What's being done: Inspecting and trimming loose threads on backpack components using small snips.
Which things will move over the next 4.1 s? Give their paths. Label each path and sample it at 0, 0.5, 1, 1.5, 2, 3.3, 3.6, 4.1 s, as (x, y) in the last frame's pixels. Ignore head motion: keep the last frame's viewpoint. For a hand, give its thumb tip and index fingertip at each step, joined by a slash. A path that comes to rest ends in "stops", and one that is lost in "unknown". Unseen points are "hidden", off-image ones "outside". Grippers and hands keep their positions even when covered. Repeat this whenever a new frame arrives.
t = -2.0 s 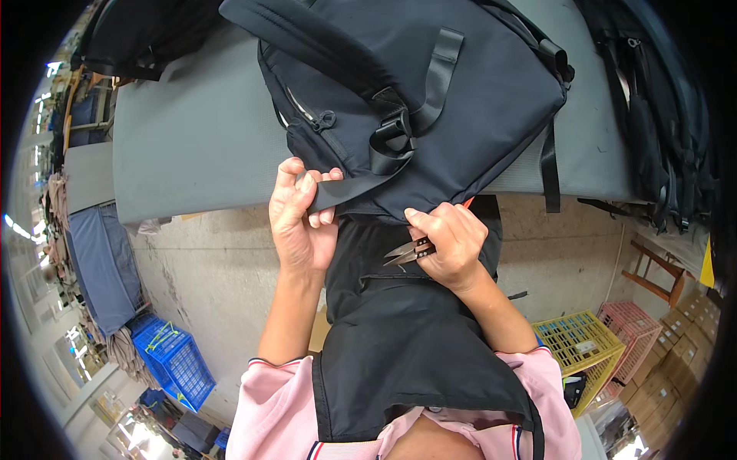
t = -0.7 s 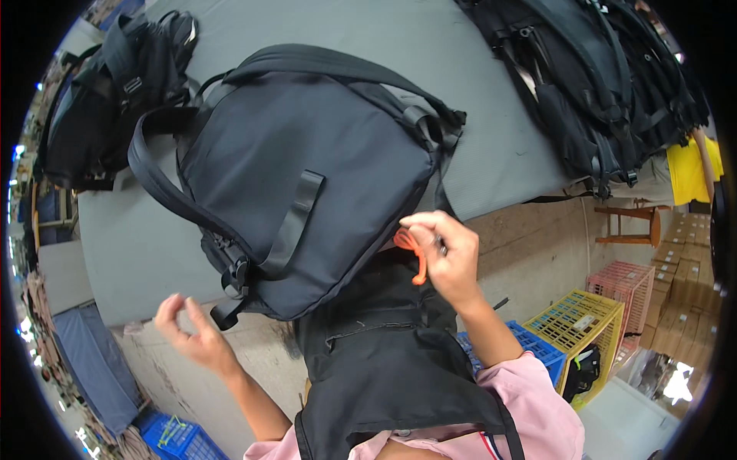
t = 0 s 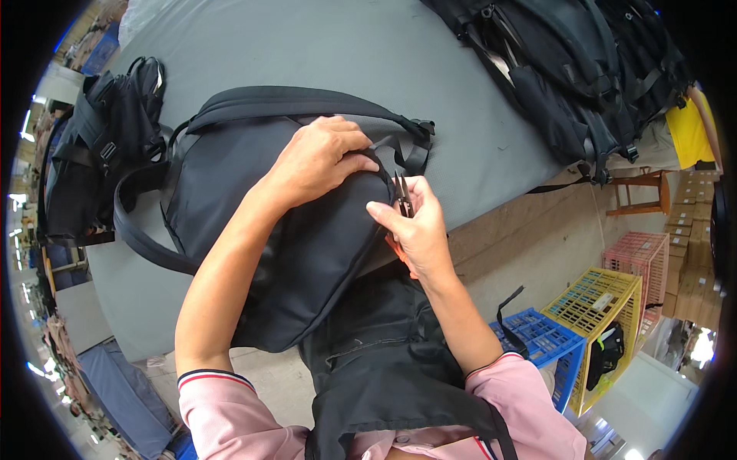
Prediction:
black backpack: (282, 219) (300, 252) (305, 255) (311, 251) (296, 255) (302, 255) (296, 262) (279, 269)
thread snips with orange cord: (403, 198) (420, 244) (426, 233) (428, 233) (419, 263) (443, 275) (468, 189) (464, 204)
left hand: (371, 165)/(366, 148) (381, 188)/(370, 206) (382, 193)/(370, 207) (373, 193)/(373, 197) (310, 204)/(328, 227) (341, 206)/(347, 230) (368, 227)/(356, 242) (387, 242)/(383, 243)
right hand: (370, 204)/(388, 187) (383, 256)/(393, 232) (424, 239)/(429, 220) (419, 245)/(423, 226) (388, 279)/(390, 249) (415, 260)/(412, 249) (457, 165)/(445, 159) (450, 225)/(448, 219)

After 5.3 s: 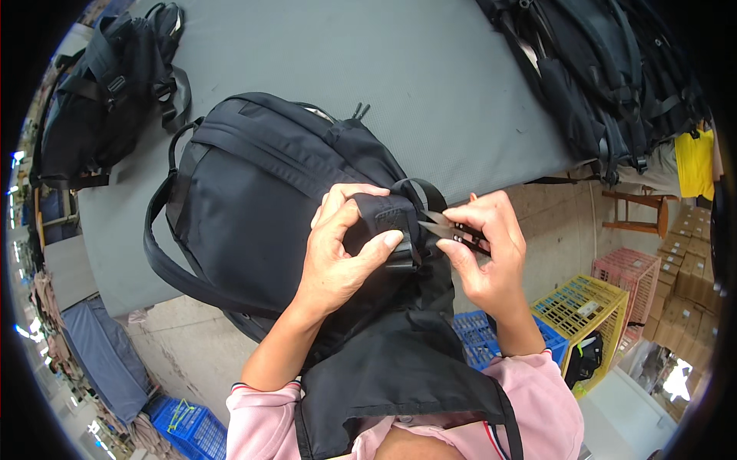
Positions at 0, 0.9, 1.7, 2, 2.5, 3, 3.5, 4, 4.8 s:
black backpack: (294, 219) (292, 221) (260, 219) (268, 202) (265, 203) (277, 202) (271, 218) stops
thread snips with orange cord: (454, 231) (437, 228) (444, 201) (399, 244) (414, 215) (421, 181) (414, 217) (405, 212) (419, 205)
left hand: (398, 240)/(388, 212) (396, 245)/(392, 224) (389, 253)/(383, 220) (336, 253)/(352, 230) (381, 265)/(400, 265) (411, 258)/(382, 256) (377, 240)/(370, 211) unknown
right hand: (441, 237)/(455, 209) (430, 238)/(440, 214) (423, 204)/(412, 201) (380, 252)/(377, 240) (389, 240)/(372, 199) (394, 204)/(377, 178) (416, 225)/(421, 199) (413, 221)/(413, 199) (412, 208)/(420, 188)

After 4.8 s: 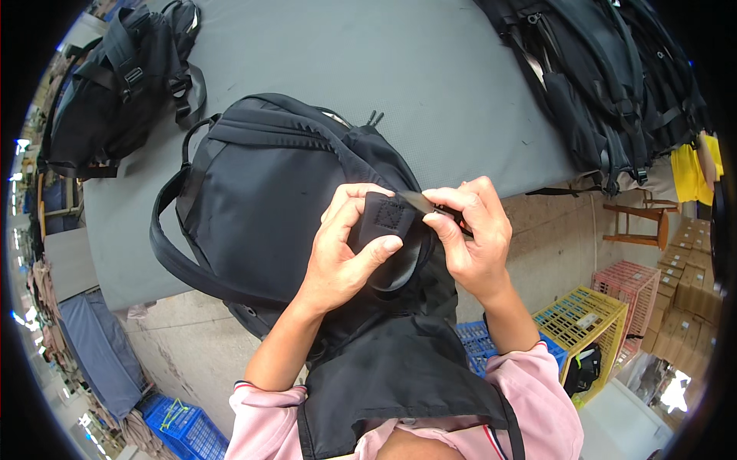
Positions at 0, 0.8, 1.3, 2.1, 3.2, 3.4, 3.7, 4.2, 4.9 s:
black backpack: (288, 209) (314, 225) (302, 223) (307, 224) stops
thread snips with orange cord: (431, 208) (458, 233) (531, 242) (431, 274) (432, 280) (438, 283) (433, 281) (447, 282) (450, 269)
left hand: (402, 242)/(389, 209) (266, 146)/(264, 133) (349, 298)/(342, 275) (391, 277)/(402, 261) (394, 282)/(404, 265) (394, 282)/(404, 264) (393, 280)/(403, 263) (391, 278)/(415, 256) (405, 283)/(403, 237)
right hand: (424, 211)/(432, 192) (431, 232)/(441, 216) (512, 231)/(516, 219) (424, 281)/(433, 260) (427, 286)/(432, 264) (433, 288)/(440, 266) (430, 285)/(436, 266) (415, 287)/(428, 258) (430, 273)/(444, 248)

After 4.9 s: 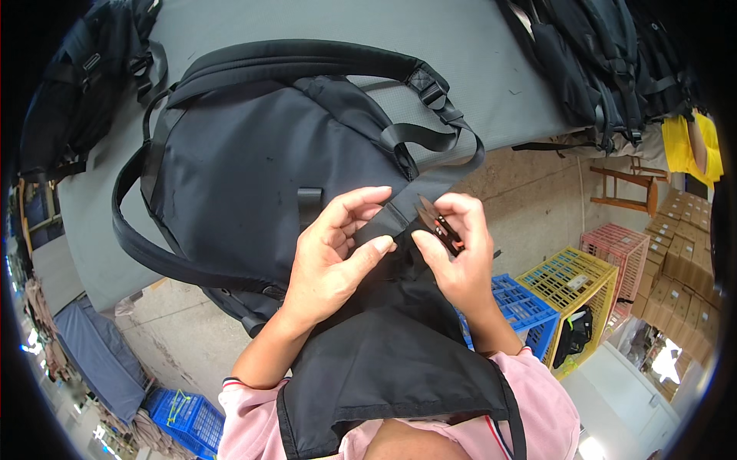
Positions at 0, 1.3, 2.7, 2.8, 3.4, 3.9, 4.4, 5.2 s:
black backpack: (279, 184) (295, 184) (280, 182) (279, 182) (279, 183) (282, 180) stops
thread snips with orange cord: (440, 225) (442, 205) (418, 171) (417, 158) (420, 147) (487, 166) (459, 123) (474, 139)
left hand: (388, 243)/(384, 190) (402, 161)/(375, 135) (359, 139)/(359, 115) (357, 139)/(354, 111) (357, 148)/(351, 113) (355, 154)/(361, 126) (363, 159)/(372, 113) (413, 154)/(404, 118)
right hand: (417, 231)/(432, 202) (416, 198)/(416, 180) (402, 168)/(414, 172) (403, 158)/(417, 163) (396, 152)/(414, 163) (463, 145)/(462, 122) (429, 119)/(430, 105) (458, 153)/(447, 137)

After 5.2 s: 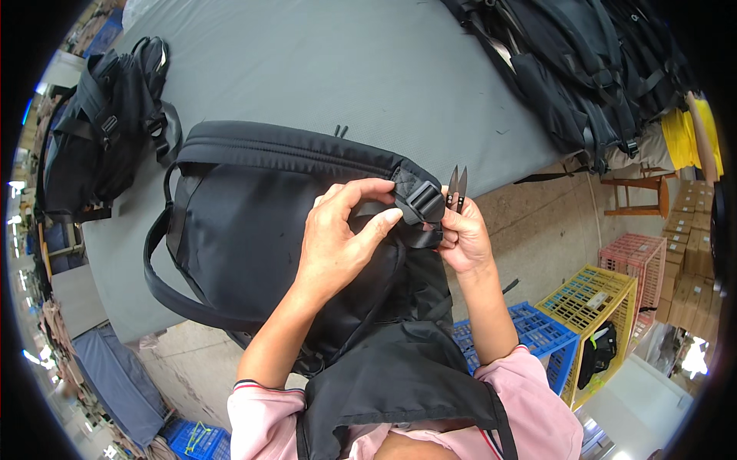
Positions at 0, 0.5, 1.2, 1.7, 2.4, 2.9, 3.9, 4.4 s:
thread snips with orange cord: (456, 192) (437, 247) (438, 191) (437, 242) (432, 213) (407, 212) (411, 205) (409, 227)
left hand: (396, 218)/(386, 184) (403, 223)/(401, 206) (319, 171)/(389, 221) (369, 127)/(379, 120) (393, 226)/(373, 202) (359, 236)/(358, 223) (347, 226)/(344, 202) (313, 235)/(302, 187)
right hand: (441, 209)/(432, 193) (407, 241)/(401, 229) (408, 188)/(393, 182) (402, 240)/(413, 223) (409, 216)/(400, 206) (386, 215)/(393, 211) (385, 216)/(389, 208) (385, 233)/(398, 223)

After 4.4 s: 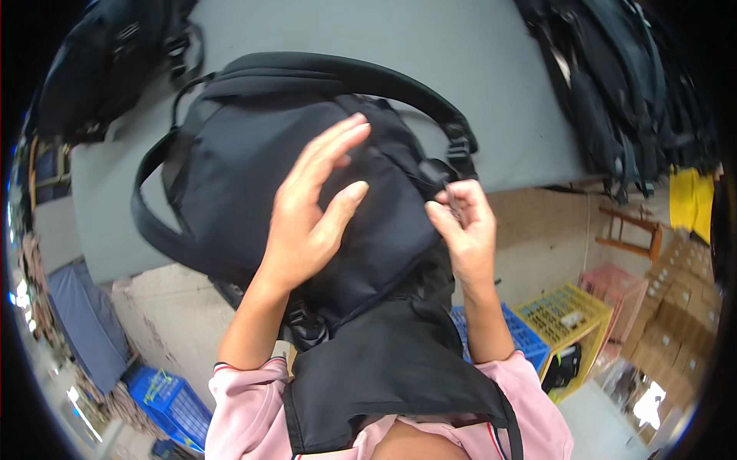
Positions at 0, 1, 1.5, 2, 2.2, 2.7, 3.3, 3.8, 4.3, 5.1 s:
black backpack: (305, 190) (314, 184) (233, 157) (241, 69) outside (639, 114) (625, 100) (617, 85) (622, 76) (622, 76)
thread snips with orange cord: (454, 205) (501, 107) (382, 70) (484, 31) hidden (667, 201) (645, 227) (651, 174) hidden hidden
black backpack: (113, 63) (113, 63) (113, 63) (113, 63) (113, 63) (113, 63) (113, 63) (113, 63) (113, 63) (92, 56)
left hand: (363, 187)/(366, 131) (171, 246)/(163, 234) (168, 223)/(173, 203) (107, 191)/(95, 154) unknown
right hand: (427, 205)/(442, 198) (474, 115)/(460, 109) (340, 113)/(338, 71) (446, 26)/(443, 10) unknown

